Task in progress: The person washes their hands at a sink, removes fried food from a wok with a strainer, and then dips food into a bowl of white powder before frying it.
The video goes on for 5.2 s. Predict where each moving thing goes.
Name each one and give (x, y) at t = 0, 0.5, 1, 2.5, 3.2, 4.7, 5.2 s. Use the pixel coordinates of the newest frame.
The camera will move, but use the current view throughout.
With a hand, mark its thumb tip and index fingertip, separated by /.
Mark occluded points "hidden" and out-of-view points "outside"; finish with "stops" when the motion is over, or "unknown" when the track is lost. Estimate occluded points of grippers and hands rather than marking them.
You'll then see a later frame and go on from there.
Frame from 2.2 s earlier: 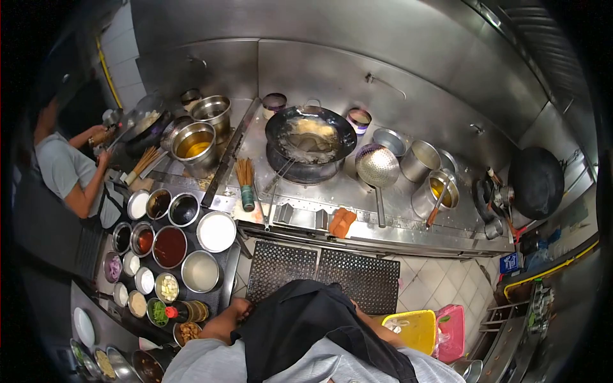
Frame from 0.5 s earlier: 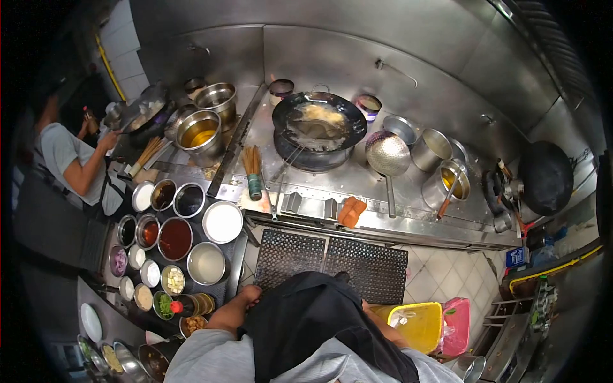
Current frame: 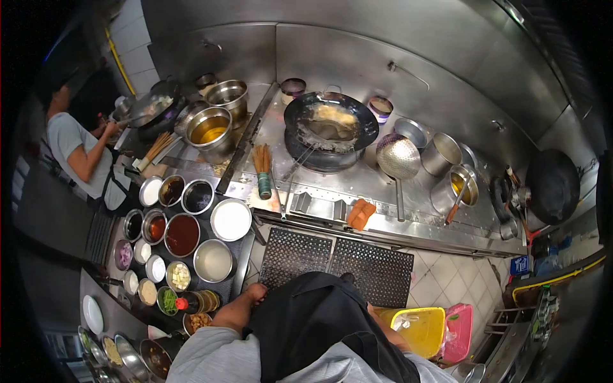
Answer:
wire mesh strainer with long handle: (323, 135) (323, 135) (323, 135) (323, 135) (323, 135) (331, 120) (327, 127)
left hand: (267, 291)/(269, 293) (268, 291)/(268, 295) (269, 293)/(269, 295) (265, 292)/(266, 289) (282, 224)/(283, 223) (308, 138)/(311, 132) (289, 140)/(297, 133)

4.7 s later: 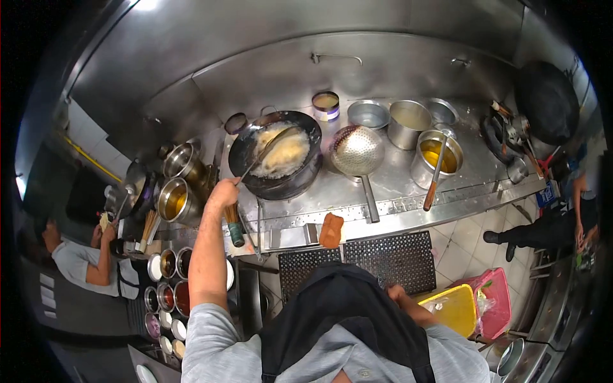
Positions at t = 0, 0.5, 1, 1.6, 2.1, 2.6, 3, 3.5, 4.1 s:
wire mesh strainer with long handle: (271, 146) (267, 157) (270, 150) (271, 167) (273, 162) stops
left hand: (235, 190)/(239, 180) (217, 203)/(224, 191) (228, 202)/(230, 192) (230, 225)/(228, 214) (241, 223)/(238, 210) (264, 257)/(268, 250) (279, 318)/(282, 315) (288, 316)/(289, 315) (293, 301)/(295, 303)
right hand: (384, 295)/(386, 292) (368, 295)/(370, 295) (365, 312)/(366, 310) (362, 303)/(366, 304) (359, 305)/(362, 304) (365, 309)/(366, 311) (382, 307)/(380, 308) (376, 307)/(377, 307) (438, 302)/(433, 301)

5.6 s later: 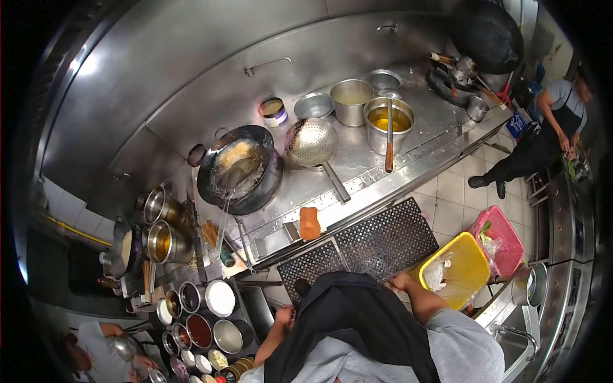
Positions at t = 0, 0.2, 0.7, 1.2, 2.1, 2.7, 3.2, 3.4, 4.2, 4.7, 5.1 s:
left hand: (293, 307)/(296, 309) (294, 304)/(294, 306) (296, 307)/(297, 309) (303, 320)/(301, 316) (292, 314)/(296, 315) (220, 257)/(215, 252) (220, 244)/(215, 231) (213, 243)/(211, 230) (217, 231)/(217, 221) (217, 245)/(216, 234) (220, 250)/(216, 237)
right hand: (390, 280)/(391, 283) (403, 289)/(403, 293) (398, 283)/(398, 286) (385, 271)/(387, 272) (384, 286)/(386, 285) (378, 280)/(380, 282) (374, 284)/(375, 280) (371, 284)/(374, 284) (365, 271)/(368, 271) (370, 280)/(373, 277) (366, 279)/(370, 274)

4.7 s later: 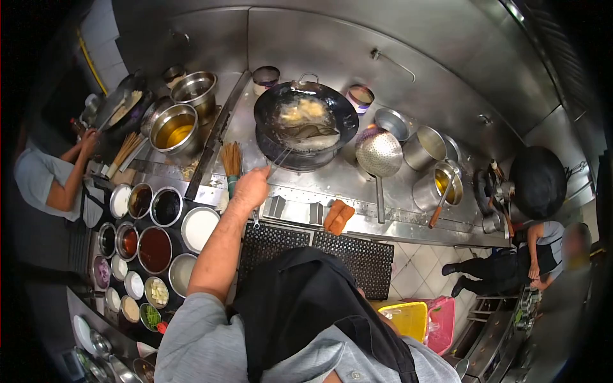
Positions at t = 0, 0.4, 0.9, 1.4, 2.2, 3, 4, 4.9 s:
wire mesh strainer with long handle: (299, 137) (299, 137) (299, 138) (300, 134) (298, 133) (298, 135) (298, 132) (295, 116)
left hand: (263, 183)/(267, 171) (258, 188)/(261, 172) (257, 190)/(260, 173) (260, 185)/(264, 169) (260, 181)/(263, 165) (257, 191)/(259, 174) (255, 181)/(260, 167) (253, 157)/(256, 147)

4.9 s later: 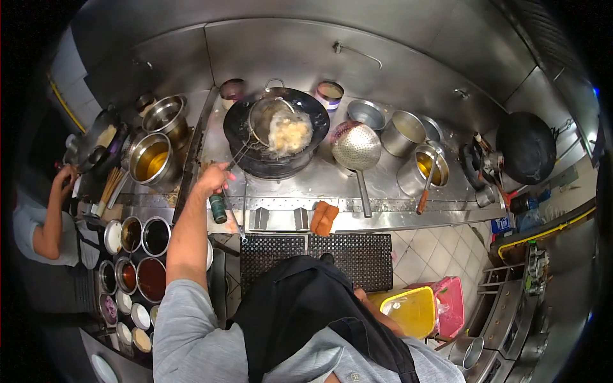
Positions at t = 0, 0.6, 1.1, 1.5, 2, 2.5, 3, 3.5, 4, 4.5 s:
wire mesh strainer with long handle: (266, 124) (283, 123) (284, 138) (278, 142) (285, 137) (298, 135) (303, 133) (292, 136) (281, 123) (279, 135)
left hand: (227, 175)/(229, 164) (234, 185)/(235, 173) (242, 201)/(247, 186) (234, 208)/(238, 192) (245, 205)/(249, 190) (264, 202)/(267, 188) (275, 202)/(276, 187) (260, 207)/(260, 191) (252, 191)/(253, 176) (252, 207)/(252, 191)
right hand: (347, 297)/(349, 295) (346, 290)/(349, 290) (352, 278)/(349, 281) (387, 226)/(385, 226) (426, 222)/(420, 224) (384, 236)/(384, 242) (386, 240)/(385, 245) (390, 228)/(388, 235) (377, 253)/(377, 256) (363, 245)/(362, 250)

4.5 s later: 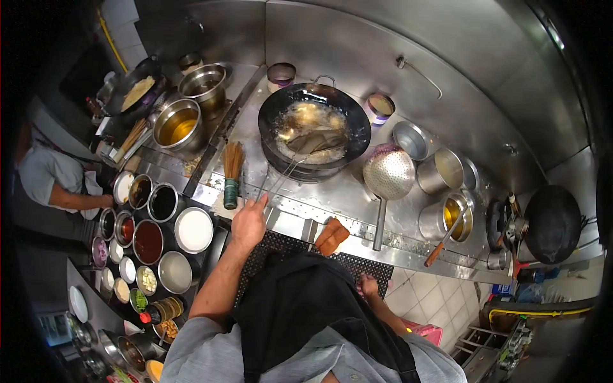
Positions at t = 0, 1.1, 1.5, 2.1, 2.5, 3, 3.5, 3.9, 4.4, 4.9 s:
wire mesh strainer with long handle: (309, 146) (303, 115) (324, 121) (324, 123) (325, 124) (338, 100) (346, 117) (341, 102) (258, 202) outside
metal ladle with wooden handle: (447, 237) (447, 237) (447, 237) (447, 237) (447, 237) (450, 236) (462, 223) (449, 238) (448, 227) hidden
batch of golden fried food pieces: hidden (325, 117) (341, 122) (340, 126) (336, 120) (351, 97) (358, 116) (352, 101) (266, 207) outside
left hand: (260, 212)/(265, 196) (258, 163)/(260, 154) (277, 166)/(281, 160) (269, 183)/(269, 172) (278, 187)/(274, 177) (284, 177)/(285, 164) (292, 194)/(292, 183) (300, 188)/(291, 174) (286, 293)/(273, 273) outside
right hand: (362, 274)/(359, 278) (369, 281)/(365, 286) (369, 286)/(364, 292) (417, 270)/(410, 268) (411, 267)/(405, 266) (447, 249)/(438, 248) (429, 259)/(430, 258) (431, 250)/(430, 252) (437, 235)/(438, 234) (345, 282)/(333, 272)

